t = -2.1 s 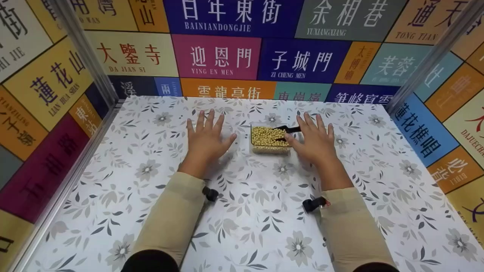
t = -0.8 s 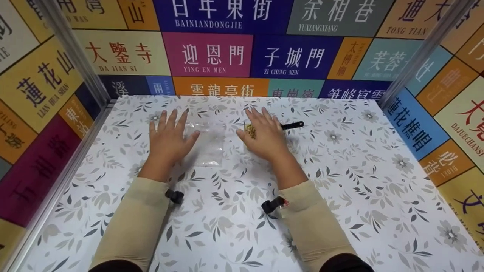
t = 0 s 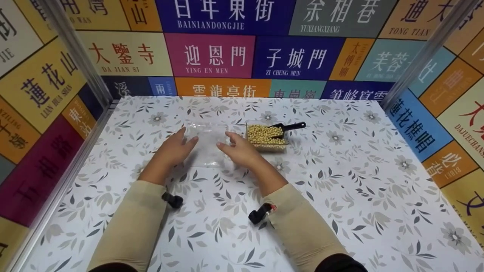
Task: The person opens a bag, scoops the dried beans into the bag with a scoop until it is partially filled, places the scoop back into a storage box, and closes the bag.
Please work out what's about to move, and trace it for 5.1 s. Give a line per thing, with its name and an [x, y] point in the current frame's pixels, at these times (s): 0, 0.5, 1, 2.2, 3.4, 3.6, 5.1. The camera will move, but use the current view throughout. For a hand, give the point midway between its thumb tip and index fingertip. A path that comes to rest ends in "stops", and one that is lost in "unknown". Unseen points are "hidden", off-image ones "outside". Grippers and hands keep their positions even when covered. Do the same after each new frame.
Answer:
clear plastic zip bag: [205, 145] [206, 145] [205, 143] [227, 134] [248, 133] [248, 133] [241, 148]
left hand: [195, 128] [194, 131] [191, 129] [212, 120] [235, 114] [234, 112] [253, 110]
right hand: [226, 134] [225, 137] [228, 133] [251, 122] [275, 120] [274, 118] [262, 108]

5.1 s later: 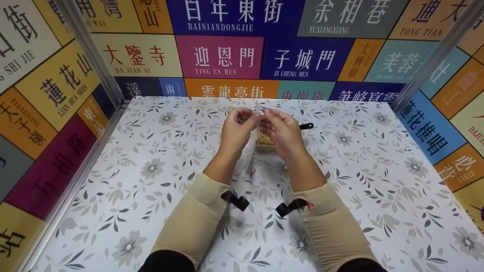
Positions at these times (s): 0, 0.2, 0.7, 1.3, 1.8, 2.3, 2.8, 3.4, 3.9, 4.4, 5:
clear plastic zip bag: [249, 147] [250, 147] [251, 145] [251, 146] [253, 147] [255, 148] [255, 143] [257, 134] [256, 137] [259, 137] [262, 139]
left hand: [260, 110] [261, 109] [263, 110] [263, 112] [264, 116] [267, 118] [261, 117] [250, 113] [246, 113] [253, 114] [266, 123]
right hand: [270, 108] [267, 107] [265, 110] [263, 112] [265, 113] [266, 116] [271, 115] [279, 114] stops

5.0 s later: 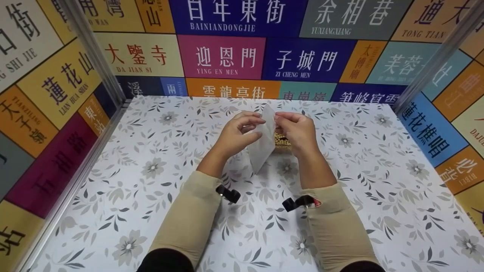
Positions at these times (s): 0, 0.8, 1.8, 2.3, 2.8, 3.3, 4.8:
clear plastic zip bag: [263, 140] [261, 141] [253, 136] [243, 136] stops
small black scoop: [304, 127] [304, 127] [304, 127] [304, 127] [290, 129] [290, 129] [289, 124]
left hand: [267, 124] [268, 124] [256, 121] [246, 120] stops
right hand: [280, 113] [280, 112] [299, 108] [307, 113] [301, 123] [299, 124] [302, 121]

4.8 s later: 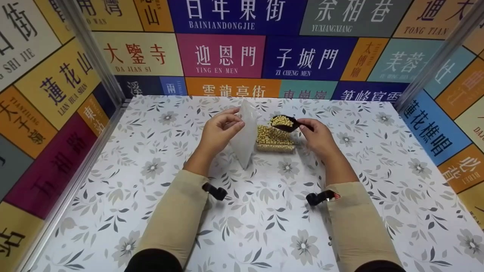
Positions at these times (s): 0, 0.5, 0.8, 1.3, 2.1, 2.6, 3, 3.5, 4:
clear plastic zip bag: [245, 134] [244, 134] [241, 134] [241, 133] stops
small black scoop: [289, 124] [289, 119] [287, 115] [272, 102] [260, 100] [259, 103] [275, 101] [288, 121] [290, 135]
left hand: [247, 119] [246, 119] [244, 117] [244, 117] [240, 112] stops
right hand: [303, 120] [304, 116] [302, 112] [290, 98] [276, 93] [275, 96] [291, 96] [306, 115] [306, 128]

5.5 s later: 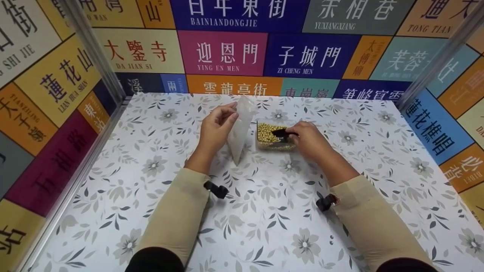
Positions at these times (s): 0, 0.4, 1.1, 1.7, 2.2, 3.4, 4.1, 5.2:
small black scoop: [282, 134] [280, 134] [281, 132] [287, 129] [290, 123] [267, 100] [265, 99] [290, 117]
right hand: [293, 130] [291, 130] [291, 128] [301, 125] [305, 120] [283, 95] [281, 92] [306, 113]

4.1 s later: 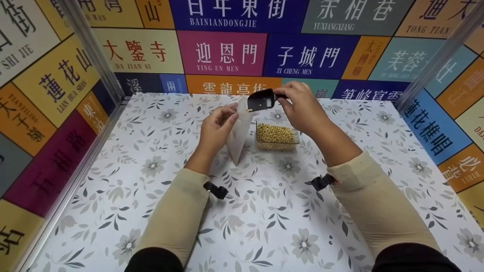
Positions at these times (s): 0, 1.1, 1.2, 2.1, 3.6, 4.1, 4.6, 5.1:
small black scoop: [264, 99] [289, 118] [289, 120] [284, 130] [275, 130] [275, 130] [280, 127] [286, 123]
right hand: [280, 93] [305, 113] [305, 115] [296, 124] [285, 126] [285, 126] [294, 122] [302, 119]

